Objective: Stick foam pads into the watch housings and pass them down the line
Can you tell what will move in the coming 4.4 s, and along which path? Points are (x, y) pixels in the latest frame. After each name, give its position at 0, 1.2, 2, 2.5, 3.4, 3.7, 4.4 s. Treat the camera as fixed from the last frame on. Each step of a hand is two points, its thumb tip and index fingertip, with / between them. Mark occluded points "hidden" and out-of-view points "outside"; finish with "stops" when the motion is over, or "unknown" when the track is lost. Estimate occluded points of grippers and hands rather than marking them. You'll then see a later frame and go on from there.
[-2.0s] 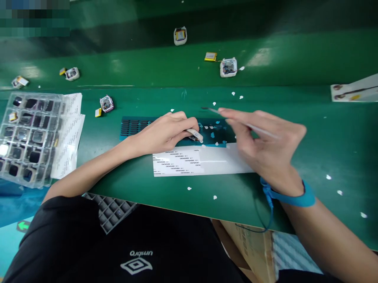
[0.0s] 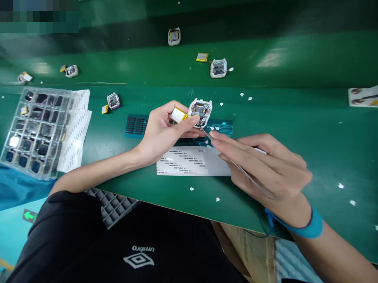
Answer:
metal tweezers: (239, 167) (237, 168) (245, 157) (254, 172) (236, 163) (233, 160) (241, 165)
white watch housing with battery: (200, 112) (128, 73) stops
white watch housing with battery: (219, 68) (205, 74) (215, 138) (218, 139) (202, 136) (203, 146) (211, 159)
left hand: (200, 117)/(190, 117) (211, 78)/(213, 67) (221, 135)/(222, 129) (219, 141)/(226, 133) (203, 137)/(215, 140) (202, 147)/(211, 154) (218, 157)/(219, 156)
right hand: (221, 151)/(213, 135) (221, 158)/(208, 147) (229, 141)/(226, 141) (230, 144)/(227, 141) (229, 146)/(217, 145) (228, 146)/(215, 146) (231, 148)/(225, 133)

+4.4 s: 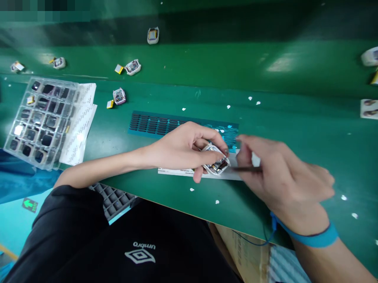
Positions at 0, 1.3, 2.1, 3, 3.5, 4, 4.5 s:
metal tweezers: (245, 169) (232, 180) (289, 154) (244, 157) (298, 138) (317, 142) (317, 142)
white watch housing with battery: (216, 160) (215, 152) (210, 155) (207, 163) (217, 154) (229, 156) (230, 156)
left hand: (222, 159)/(224, 159) (218, 151)/(213, 148) (220, 157)/(211, 160) (189, 165)/(200, 167) (219, 156)/(223, 151) (236, 170)/(241, 150) (237, 172)/(242, 151)
right hand: (236, 151)/(232, 136) (231, 162)/(220, 143) (258, 133)/(228, 154) (214, 162)/(220, 176) (271, 131)/(256, 144) (272, 133)/(258, 147) (280, 133)/(263, 145)

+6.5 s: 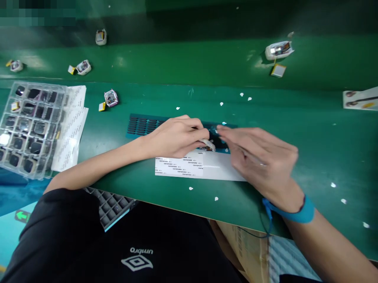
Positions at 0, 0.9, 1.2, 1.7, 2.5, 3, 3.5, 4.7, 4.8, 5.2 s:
metal tweezers: (248, 155) (250, 169) (251, 175) (247, 176) (243, 169) (252, 172) (255, 178) (269, 155) (266, 155) (254, 167)
white watch housing with battery: (206, 145) (210, 114) (203, 118) (204, 122) (202, 112) (208, 115) (143, 64) (152, 56) stops
white watch housing with battery: (279, 50) (279, 50) (279, 50) (279, 50) (279, 50) (279, 50) (279, 50) (235, 144) (236, 141) (231, 142)
left hand: (205, 142)/(204, 141) (208, 116)/(201, 119) (207, 121)/(190, 125) (208, 125)/(191, 129) (206, 115)/(202, 104) (211, 127)/(204, 112) (182, 62)/(179, 52) (237, 141)/(248, 137) (235, 137)/(247, 134) (232, 136)/(246, 135)

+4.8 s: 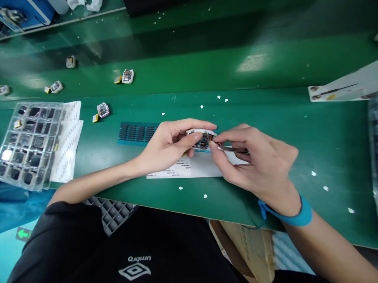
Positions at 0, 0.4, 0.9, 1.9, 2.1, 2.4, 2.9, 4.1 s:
metal tweezers: (233, 149) (226, 161) (226, 151) (236, 133) (222, 147) (217, 153) (211, 157) (259, 133)
white watch housing with battery: (202, 139) (197, 140) (189, 136) (194, 148) (192, 145) (192, 145) (193, 143) (186, 154)
left hand: (206, 136)/(218, 133) (204, 136)/(216, 134) (194, 131)/(204, 133) (206, 142)/(207, 145) (199, 140)/(203, 140) (196, 141)/(198, 138) (198, 142)/(198, 137) (196, 158)/(195, 156)
right hand: (214, 141)/(215, 145) (210, 142)/(206, 141) (210, 138)/(200, 138) (230, 129)/(214, 116) (220, 132)/(204, 126) (220, 138)/(200, 135) (218, 145)/(196, 134) (233, 124)/(211, 145)

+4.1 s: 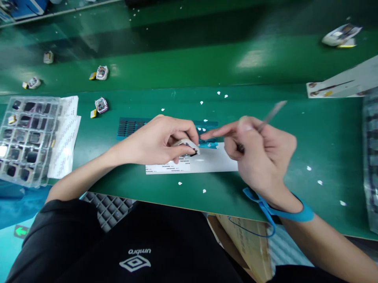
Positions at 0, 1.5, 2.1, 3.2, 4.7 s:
metal tweezers: (260, 127) (267, 120) (256, 122) (239, 126) (251, 140)
white watch housing with battery: (187, 148) (200, 141) (203, 147) (185, 132) (187, 108)
left hand: (196, 153)/(195, 151) (201, 146)/(213, 137) (209, 162)/(219, 140) (182, 130)/(188, 135) (181, 104)/(184, 111)
right hand: (234, 118)/(212, 140) (249, 112)/(235, 130) (239, 116)/(227, 133) (225, 121)/(212, 128) (232, 129)/(229, 118)

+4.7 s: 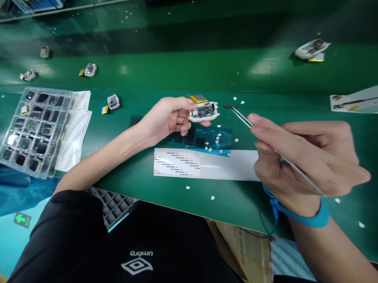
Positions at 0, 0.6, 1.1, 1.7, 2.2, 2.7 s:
metal tweezers: (276, 151) (240, 168) (237, 170) (233, 174) (235, 177) (254, 171)
white watch housing with battery: (204, 112) (205, 111) (205, 115) (205, 117) (207, 119) (207, 112)
small black foam pad: (228, 107) (205, 124) (208, 124) (202, 130) (203, 133) hidden
left hand: (198, 106)/(200, 114) (211, 115)/(192, 117) (208, 118)/(192, 121) (207, 120)/(190, 123) (207, 122)/(190, 127) (213, 110)/(194, 119)
right hand: (252, 137)/(257, 126) (227, 157)/(214, 152) (221, 159)/(209, 152) (223, 161)/(214, 150) (221, 164)/(215, 151) (233, 153)/(231, 138)

